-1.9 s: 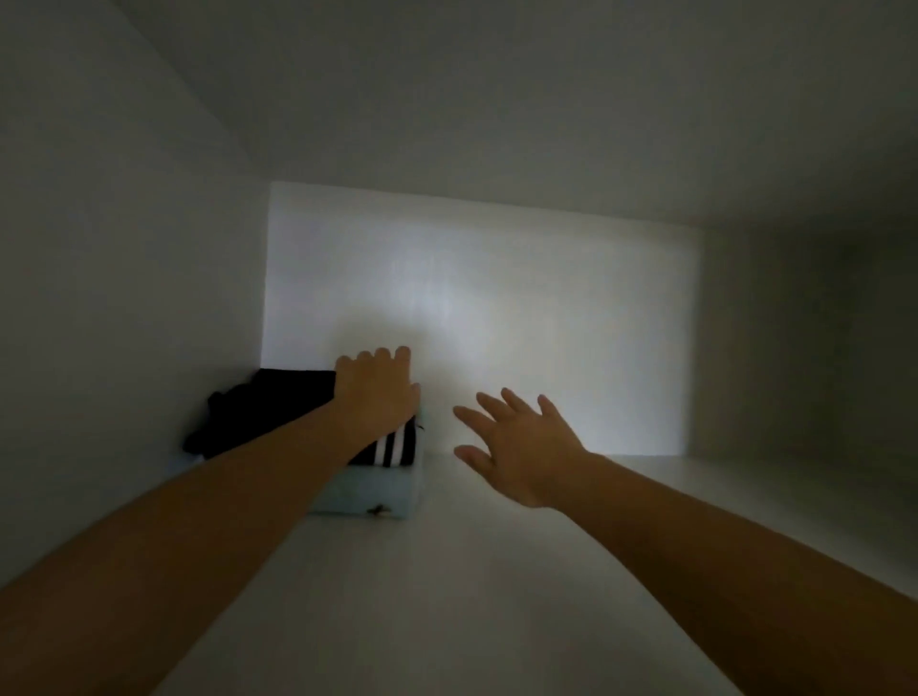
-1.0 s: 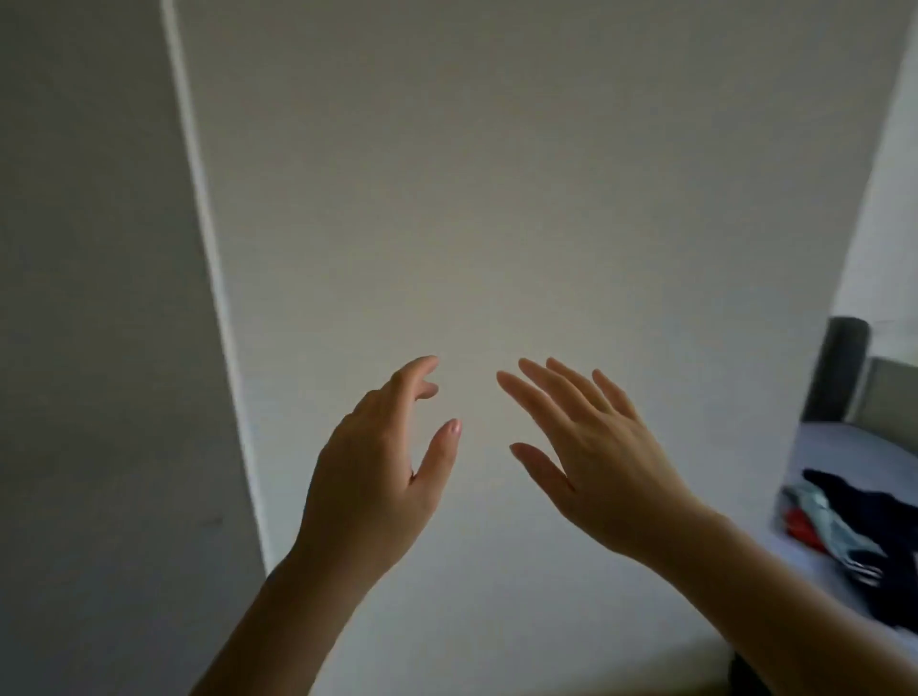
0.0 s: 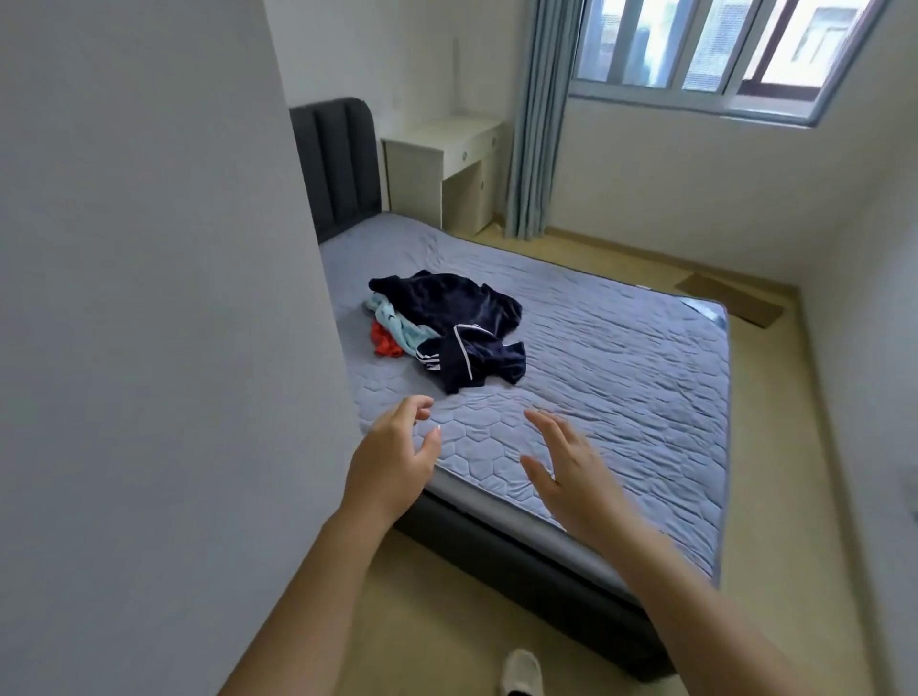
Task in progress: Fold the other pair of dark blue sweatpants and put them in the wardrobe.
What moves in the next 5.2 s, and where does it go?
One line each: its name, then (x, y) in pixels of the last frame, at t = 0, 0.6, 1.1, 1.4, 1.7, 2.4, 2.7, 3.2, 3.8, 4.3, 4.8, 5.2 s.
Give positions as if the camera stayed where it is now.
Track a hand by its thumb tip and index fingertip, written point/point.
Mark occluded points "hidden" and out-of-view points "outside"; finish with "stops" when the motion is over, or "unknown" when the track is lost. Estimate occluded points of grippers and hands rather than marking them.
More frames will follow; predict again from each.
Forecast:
dark blue sweatpants with white stripes: (470, 356) (470, 356) (470, 356) (468, 358) (467, 375) (481, 424) (480, 436) (481, 440) (498, 368) (539, 298) (610, 235) (641, 199)
left hand: (437, 427)/(433, 403) (458, 385)/(453, 383) (451, 383)/(456, 360) (445, 380)/(452, 364) (445, 400)/(453, 397) (484, 413)/(483, 415) (460, 415)/(468, 406) (464, 422)/(468, 421) (499, 313)/(503, 314) (520, 180)/(526, 180) (577, 67)/(566, 58) outside
right hand: (521, 455)/(523, 408) (506, 358)/(504, 347) (493, 398)/(494, 383) (482, 422)/(489, 402) (494, 397)/(507, 399) (523, 440)/(524, 439) (532, 417)/(536, 408) (497, 444)/(488, 437) (529, 362)/(531, 360) (632, 248)/(637, 244) (749, 102)/(756, 98) (811, 29)/(839, 11)

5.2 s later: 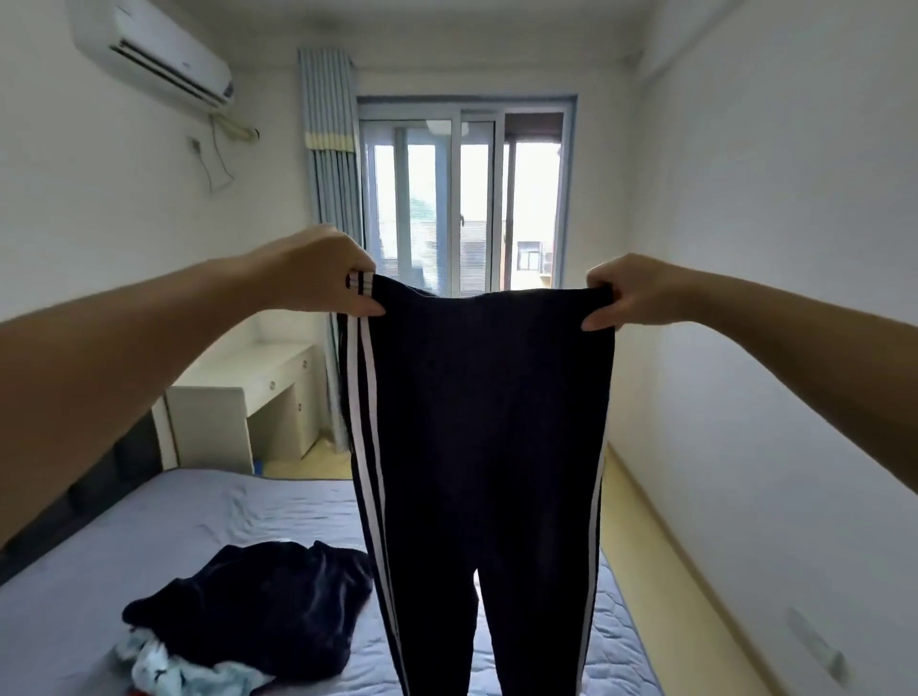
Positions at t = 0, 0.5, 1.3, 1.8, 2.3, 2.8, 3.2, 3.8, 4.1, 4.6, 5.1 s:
dark blue sweatpants with white stripes: (480, 502) (481, 487) (462, 540) (467, 501) (449, 491) (469, 527) (490, 564) (507, 582) (511, 594) (495, 600) (464, 564)
left hand: (379, 308)/(346, 299) (404, 326)/(360, 327) (367, 408)/(376, 403) (392, 378)/(379, 370) (387, 353)/(388, 366) (460, 373)/(472, 371) (492, 444)/(494, 444) (463, 488)/(498, 465) (471, 492)/(473, 502) (440, 532)/(452, 498) (432, 452)/(443, 438)
right hand: (584, 325)/(604, 313) (605, 334)/(621, 334) (580, 402)/(574, 395) (528, 346)/(541, 353) (562, 355)/(547, 345) (490, 403)/(481, 379) (514, 454)/(506, 442) (528, 484)/(532, 465) (541, 501)/(548, 485) (536, 514)/(542, 502) (536, 475)/(505, 431)

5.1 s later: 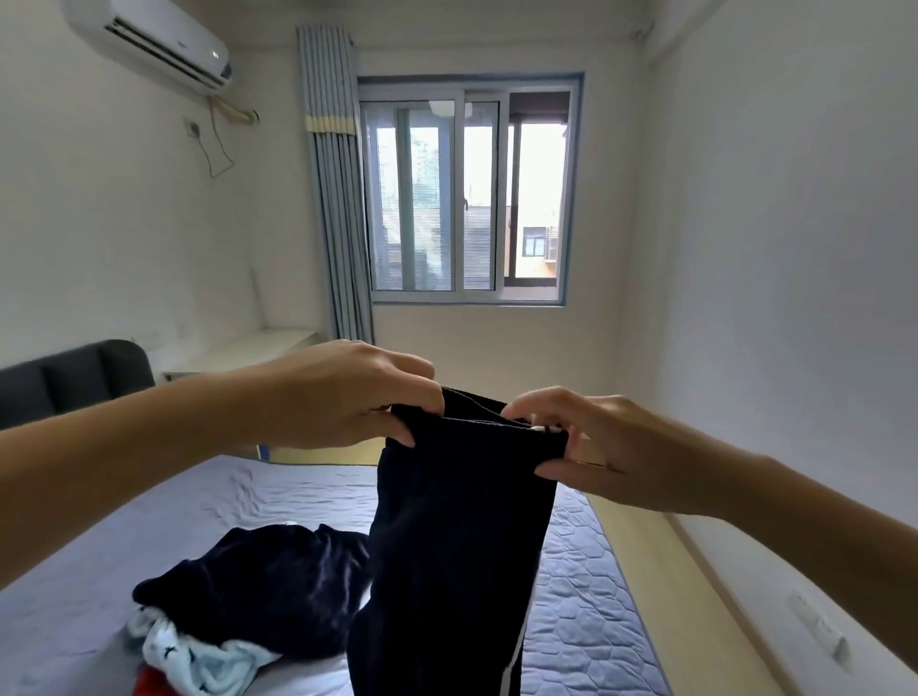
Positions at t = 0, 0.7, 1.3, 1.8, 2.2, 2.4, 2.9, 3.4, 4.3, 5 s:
dark blue sweatpants with white stripes: (456, 552) (436, 549) (442, 502) (470, 512) (470, 487) (470, 468) (460, 419) (484, 361) (481, 385) outside
left hand: (424, 438)/(435, 423) (425, 421)/(441, 405) (444, 352)/(458, 349) (389, 444)/(412, 428) (386, 399)/(364, 397) (427, 358)/(425, 362) (438, 268)/(451, 251) (407, 239)/(437, 262) (470, 270)/(459, 265) (464, 683)/(462, 675)
right hand: (532, 461)/(500, 415) (523, 523)/(489, 519) (516, 489)/(489, 489) (545, 423)/(523, 434) (573, 378)/(547, 389) (539, 351)/(523, 361) (542, 269)/(519, 236) (559, 244)/(531, 246) (534, 272)/(527, 259) (554, 676)/(543, 643)

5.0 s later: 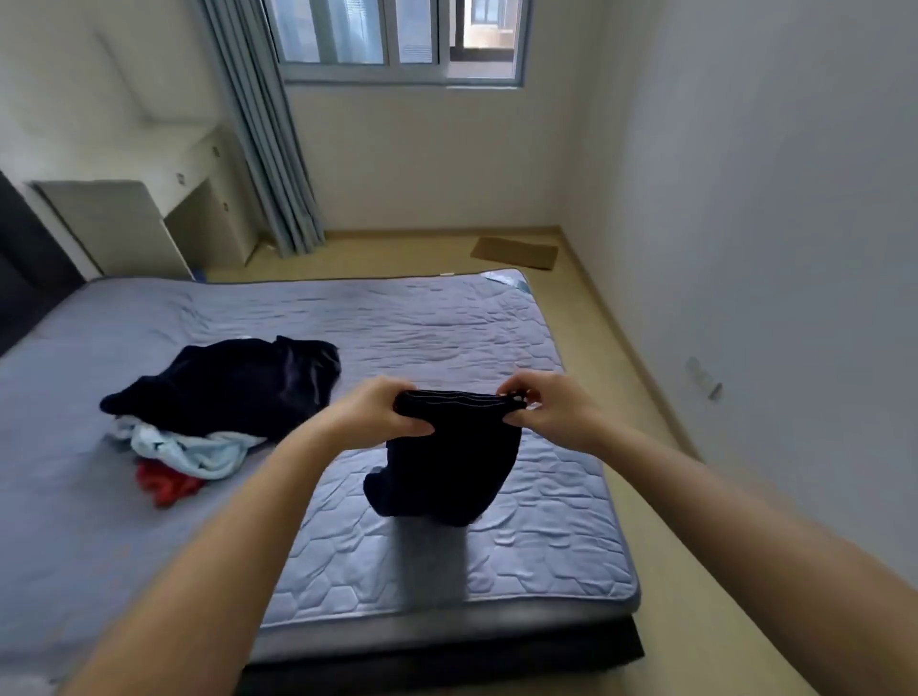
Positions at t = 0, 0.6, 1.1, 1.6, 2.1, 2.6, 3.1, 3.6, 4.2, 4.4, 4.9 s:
dark blue sweatpants with white stripes: (449, 459) (463, 620) (432, 513) (436, 542) (434, 539) (435, 552) (433, 537) (433, 550) (443, 587) (444, 586) (432, 514)
left hand: (428, 432)/(426, 426) (439, 620)/(445, 606) (414, 448)/(402, 443) (403, 557)/(390, 555) (399, 529)/(385, 511) (420, 508)/(418, 488) (428, 564)/(424, 535) (404, 617)/(388, 611) (414, 690)/(412, 693) (406, 667)/(384, 654) (389, 490)/(395, 483)
right hand: (507, 419)/(498, 398) (525, 602)/(513, 577) (453, 445)/(467, 429) (464, 555)/(472, 554) (464, 527)/(475, 503) (444, 510)/(451, 489) (445, 572)/(447, 545) (481, 612)/(490, 586) (507, 666)/(506, 666) (510, 647)/(508, 617) (465, 470)/(465, 466)

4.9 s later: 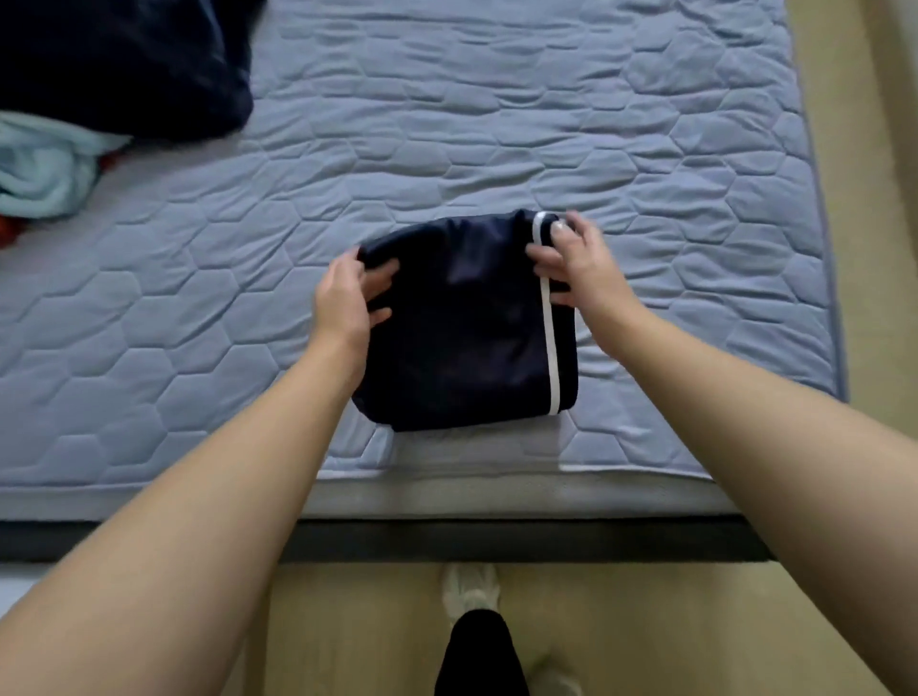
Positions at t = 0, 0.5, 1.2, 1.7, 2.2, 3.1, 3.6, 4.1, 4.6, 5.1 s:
dark blue sweatpants with white stripes: (463, 323) (470, 328) (478, 372) (508, 644) hidden hidden hidden hidden hidden hidden
left hand: (359, 263)/(377, 247) (454, 333)/(447, 286) (433, 390)/(438, 396) outside unknown
right hand: (554, 225)/(552, 214) (492, 334)/(511, 287) (543, 382)/(533, 392) (635, 596)/(599, 600) unknown

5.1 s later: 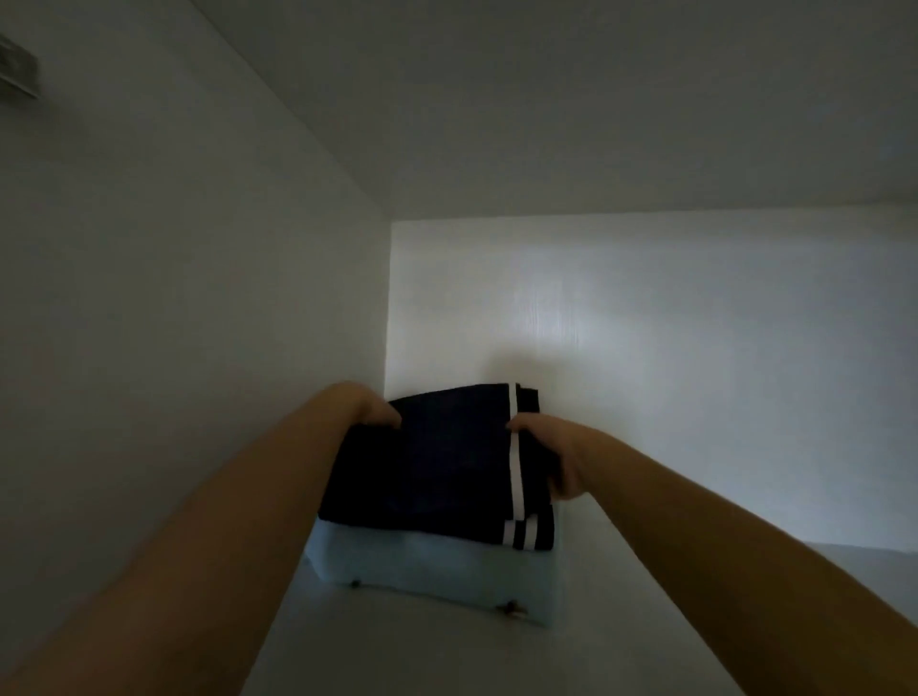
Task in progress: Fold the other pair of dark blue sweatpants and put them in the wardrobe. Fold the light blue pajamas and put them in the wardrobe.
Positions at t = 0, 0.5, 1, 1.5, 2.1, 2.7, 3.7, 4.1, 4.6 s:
dark blue sweatpants with white stripes: (445, 459) (463, 458) (455, 444) hidden hidden hidden hidden hidden hidden
left hand: (395, 434)/(367, 432) (472, 428)/(452, 396) (628, 426)/(613, 385) unknown
right hand: (497, 440)/(505, 462) (483, 434)/(498, 395) (748, 563)/(703, 469) unknown

